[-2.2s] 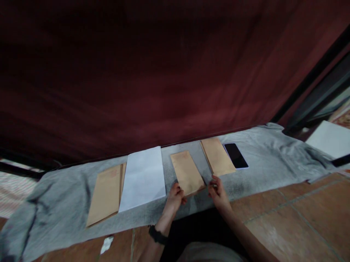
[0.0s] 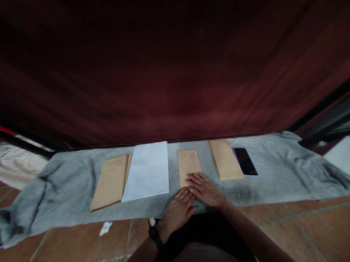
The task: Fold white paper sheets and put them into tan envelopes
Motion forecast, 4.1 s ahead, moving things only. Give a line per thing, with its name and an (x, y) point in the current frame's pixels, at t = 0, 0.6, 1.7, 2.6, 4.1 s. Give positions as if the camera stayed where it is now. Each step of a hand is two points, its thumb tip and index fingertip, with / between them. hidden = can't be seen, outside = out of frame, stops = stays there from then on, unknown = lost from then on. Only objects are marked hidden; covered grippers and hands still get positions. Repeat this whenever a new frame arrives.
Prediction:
left hand: (196, 210)/(199, 196) (196, 208)/(200, 193) (189, 198)/(195, 192) (186, 195)/(193, 191) (193, 206)/(194, 191)
right hand: (192, 190)/(185, 182) (182, 166)/(180, 158) (197, 196)/(191, 186) (197, 200)/(191, 191) (205, 203)/(198, 191)

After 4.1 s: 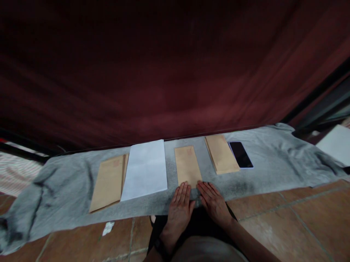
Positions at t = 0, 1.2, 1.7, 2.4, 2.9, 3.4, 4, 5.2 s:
left hand: (191, 201)/(192, 187) (193, 185)/(193, 173) (193, 160)/(191, 152) (196, 171)/(197, 161) (198, 199)/(196, 179) (193, 208)/(192, 187) (192, 207)/(192, 187) (173, 213)/(175, 196)

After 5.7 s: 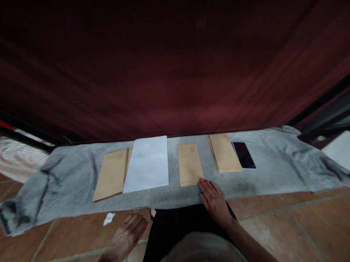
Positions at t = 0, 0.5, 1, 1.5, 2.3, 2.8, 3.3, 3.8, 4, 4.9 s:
tan envelope: (190, 164) (190, 164) (190, 164) (190, 164) (189, 163) (189, 163) (190, 163) (196, 160) (197, 163) (194, 162)
left hand: (142, 226)/(146, 226) (162, 205)/(166, 200) (147, 223)/(140, 232) (203, 200)/(201, 181) (191, 199)/(190, 183) (183, 190)/(182, 179) (189, 183)/(185, 173) (196, 181)/(190, 173) (198, 183)/(190, 173) (192, 171)/(192, 162)
right hand: (203, 195)/(198, 183) (203, 195)/(197, 184) (203, 195)/(198, 183) (203, 195)/(198, 183) (200, 195)/(195, 183) (204, 194)/(200, 182) (201, 189)/(197, 178) (203, 180)/(203, 184) (203, 182)/(202, 184) (200, 193)/(194, 182)

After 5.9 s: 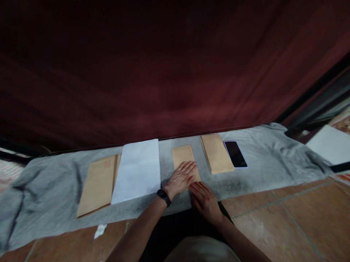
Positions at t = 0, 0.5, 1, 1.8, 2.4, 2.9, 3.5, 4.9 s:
left hand: (194, 177)/(198, 167) (195, 192)/(202, 181) (197, 202)/(201, 186) (197, 212)/(198, 191) (197, 210)/(200, 189) (197, 209)/(200, 190) stops
right hand: (195, 198)/(188, 188) (201, 196)/(195, 193) (200, 195)/(195, 189) (191, 188)/(185, 178) (188, 168)/(185, 158) (187, 159)/(186, 150) (190, 177)/(185, 167) (179, 160)/(177, 154)

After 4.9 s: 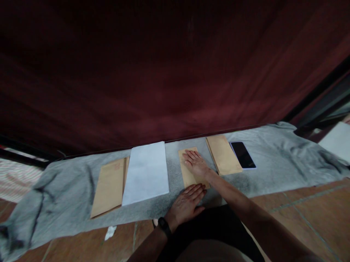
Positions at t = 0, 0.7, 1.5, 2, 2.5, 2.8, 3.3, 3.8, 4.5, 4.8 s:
tan envelope: (193, 169) (191, 167) (192, 164) (222, 153) (223, 154) stops
white paper sheet: (147, 172) (147, 172) (147, 172) (147, 172) (147, 172) (147, 172) (147, 172) (146, 175) (184, 181) (187, 183)
left hand: (205, 210)/(207, 193) (202, 203)/(203, 191) (191, 193)/(194, 180) (192, 194)/(196, 183) (191, 194)/(196, 185) (191, 194)/(195, 184) (163, 193)/(154, 182) (158, 204)/(163, 194) (205, 200)/(209, 194) (213, 208)/(215, 201)
right hand: (186, 162)/(184, 155) (199, 182)/(197, 170) (210, 176)/(210, 175) (238, 162)/(237, 163) (240, 164)/(238, 162) (236, 168)/(233, 163) (210, 186)/(203, 180) (210, 186)/(204, 179) (212, 178)/(207, 174) (210, 182)/(208, 177)

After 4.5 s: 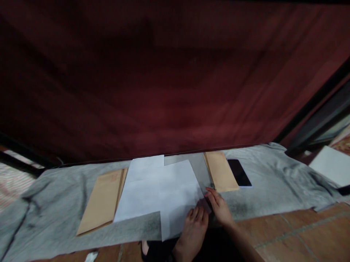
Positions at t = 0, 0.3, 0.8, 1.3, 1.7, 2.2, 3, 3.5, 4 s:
white paper sheet: (182, 196) (185, 198) (189, 189) (189, 184) (190, 182) (190, 181) (189, 182) stops
left hand: (202, 219)/(206, 213) (211, 229)/(213, 221) (197, 221)/(200, 209) (186, 213)/(194, 201) (190, 213)/(191, 196) (193, 206)/(187, 190) (192, 194)/(191, 178) (184, 184)/(180, 174) (191, 178)/(188, 168)
right hand: (209, 194)/(204, 190) (207, 200)/(206, 194) (211, 196)/(209, 188) (201, 200)/(198, 191) (196, 203)/(193, 191) (197, 205)/(194, 191) (196, 192)/(194, 180) (191, 181)/(191, 172) (195, 181)/(195, 170)

